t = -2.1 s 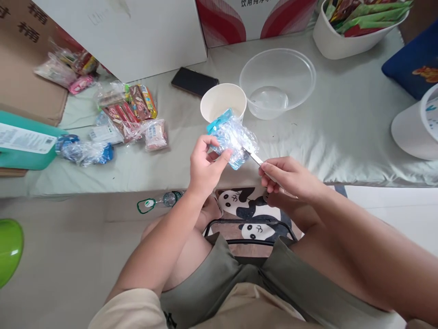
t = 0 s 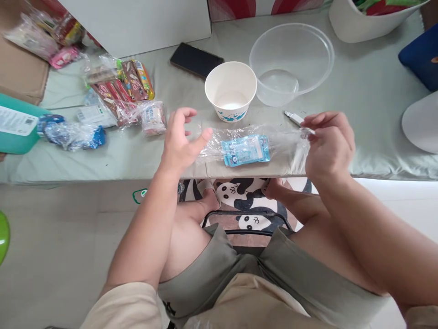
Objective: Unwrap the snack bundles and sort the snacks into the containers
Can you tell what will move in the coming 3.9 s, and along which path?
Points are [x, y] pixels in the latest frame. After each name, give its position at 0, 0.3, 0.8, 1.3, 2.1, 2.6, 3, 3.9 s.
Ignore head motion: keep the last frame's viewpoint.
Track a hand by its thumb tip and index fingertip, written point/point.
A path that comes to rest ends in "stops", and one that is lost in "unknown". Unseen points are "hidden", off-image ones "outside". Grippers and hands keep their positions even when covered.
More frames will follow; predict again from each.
stack of blue snack packets: [246, 150] [245, 149] [243, 148] [242, 149] [237, 149] [238, 150] [242, 148] [288, 49]
clear plastic wrap: [250, 146] [244, 145] [247, 149] [238, 169] [234, 167] [232, 167] [230, 167] [250, 164]
left hand: [208, 135]/[199, 122] [211, 133]/[212, 134] [203, 137]/[204, 151] [213, 175]/[194, 180] [194, 118]/[195, 126] unknown
right hand: [314, 137]/[314, 128] [275, 145]/[271, 134] [310, 136]/[298, 126] [265, 173]/[259, 173] [243, 162]/[236, 139] [243, 161]/[236, 141] [248, 162]/[243, 139] [281, 74]/[293, 40]

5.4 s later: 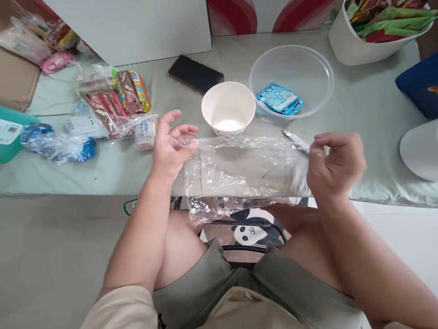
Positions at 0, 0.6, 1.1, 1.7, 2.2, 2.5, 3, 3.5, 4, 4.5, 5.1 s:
clear plastic wrap: [245, 175] [241, 167] [242, 161] [242, 160] [244, 167] [242, 171] [232, 164] [227, 167] [224, 169] [225, 181] [249, 172]
left hand: [203, 148]/[189, 119] [202, 133]/[189, 133] [200, 140]/[201, 142] [193, 136]/[189, 136] [203, 152]/[197, 151] [191, 147]/[191, 147] [174, 118]/[187, 140] [200, 163]/[179, 117] [188, 146]/[179, 131] [196, 173]/[193, 133] [182, 131]/[211, 147]
right hand: [279, 161]/[288, 131] [272, 191]/[274, 153] [287, 147]/[282, 150] [294, 152]/[290, 152] [290, 162]/[294, 154] [294, 172]/[290, 179] [275, 177]/[279, 180] [253, 177]/[238, 163] [240, 197]/[236, 186] [240, 180]/[238, 146] [275, 157]/[274, 165]

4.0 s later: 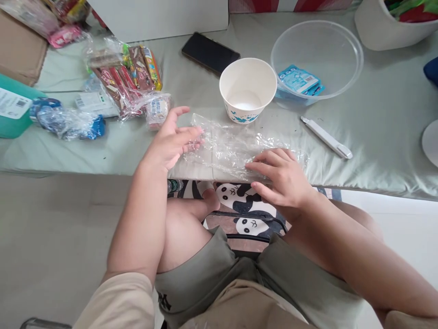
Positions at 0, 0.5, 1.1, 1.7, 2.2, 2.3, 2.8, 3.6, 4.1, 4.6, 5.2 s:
clear plastic wrap: [236, 152] [239, 162] [266, 151] [281, 169] [269, 163] [275, 160] [277, 161] [322, 143] [273, 158] [264, 154] [266, 151]
left hand: [200, 126]/[191, 112] [211, 149]/[207, 111] [201, 101]/[226, 127] [273, 180]/[268, 184] [261, 191]/[264, 195] [261, 187]/[262, 188] [264, 160]/[249, 133] [288, 171]/[293, 157] [259, 129]/[247, 108] [263, 149]/[254, 141] [243, 131]/[243, 137]
right hand: [253, 180]/[247, 170] [254, 162]/[253, 127] [299, 132]/[293, 145] [303, 161]/[300, 160] [294, 161]/[294, 166] [304, 153]/[303, 160] [289, 184]/[310, 131] [332, 177]/[370, 135] [294, 155]/[309, 117] [279, 144]/[281, 144] [288, 139]/[285, 144]

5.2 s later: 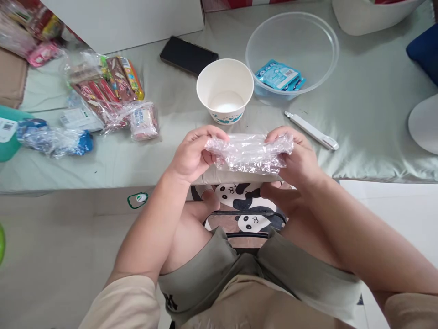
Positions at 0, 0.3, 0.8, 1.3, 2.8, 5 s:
clear plastic wrap: [248, 153] [245, 152] [253, 135] [245, 148] [206, 70] [219, 68]
white paper bowl: [225, 90] [225, 90] [223, 97] [218, 74] stops
left hand: [221, 136]/[224, 141] [227, 156]/[228, 149] [249, 151]/[242, 131] [241, 151]/[242, 150] [207, 80]/[199, 74] [148, 114]/[137, 98]
right hand: [268, 139]/[266, 145] [284, 130]/[277, 147] [249, 151]/[250, 152] [251, 149]/[248, 147] [242, 121]/[240, 108] [219, 143]/[218, 137]

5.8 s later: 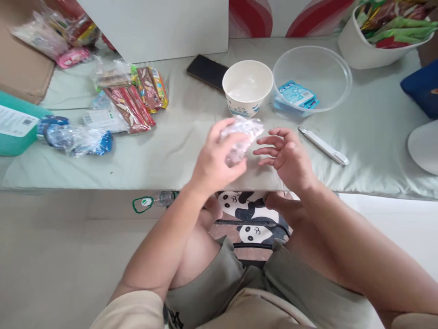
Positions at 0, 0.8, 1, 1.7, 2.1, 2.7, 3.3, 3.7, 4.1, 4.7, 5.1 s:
white utility knife: [324, 146] [324, 146] [324, 138] [284, 158] [308, 149] [336, 148] stops
pink biscuit packets: [239, 139] [258, 139] [262, 135] [261, 120] [255, 132] [272, 153] [259, 151] [259, 156] [259, 155] [257, 159] [257, 159]
clear plastic wrap: [241, 136] [260, 138] [265, 133] [264, 118] [259, 131] [273, 149] [258, 150] [259, 154] [257, 148] [240, 144] [249, 148]
left hand: [242, 158]/[246, 139] [272, 149]/[257, 132] [271, 149]/[256, 129] [267, 136]/[250, 126] [260, 142]/[236, 122] [254, 141]/[251, 147] [219, 137]/[211, 128] [218, 111]/[216, 133] [202, 117]/[203, 130] [201, 114]/[189, 117] [250, 180]/[247, 173]
right hand: [281, 140]/[272, 136] [310, 141]/[316, 131] [319, 145]/[321, 140] [273, 163]/[276, 179] [306, 153]/[303, 154] [274, 169]/[271, 144] [299, 152]/[293, 145] [297, 143]/[293, 144] [318, 130]/[314, 127] [278, 175]/[268, 163] [274, 189]/[276, 193]

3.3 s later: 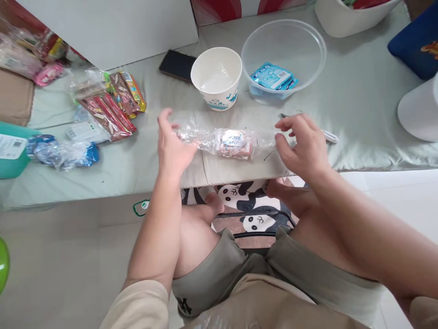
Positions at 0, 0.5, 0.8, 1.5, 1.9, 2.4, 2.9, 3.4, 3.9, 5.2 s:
pink biscuit packets: [235, 143] [232, 148] [235, 148] [234, 152] [234, 152] [235, 159] [232, 154] [294, 119] [285, 29] [275, 66]
clear plastic wrap: [229, 143] [225, 148] [226, 142] [215, 139] [216, 143] [211, 157] [214, 152] [221, 154] stops
left hand: [196, 135]/[186, 126] [184, 109]/[189, 131] [177, 116]/[179, 130] [176, 114]/[164, 119] [230, 174]/[227, 167] [218, 155]/[218, 158] [206, 162]/[209, 133] [213, 147]/[213, 130] [241, 158]/[242, 136] [234, 171]/[242, 136]
right hand: [276, 139]/[270, 132] [272, 130]/[269, 131] [291, 113]/[288, 110] [258, 164]/[247, 154] [253, 179]/[258, 183] [232, 166]/[219, 143] [237, 161]/[228, 143] [269, 131]/[286, 115] [271, 51]/[292, 29] [249, 146]/[245, 133]

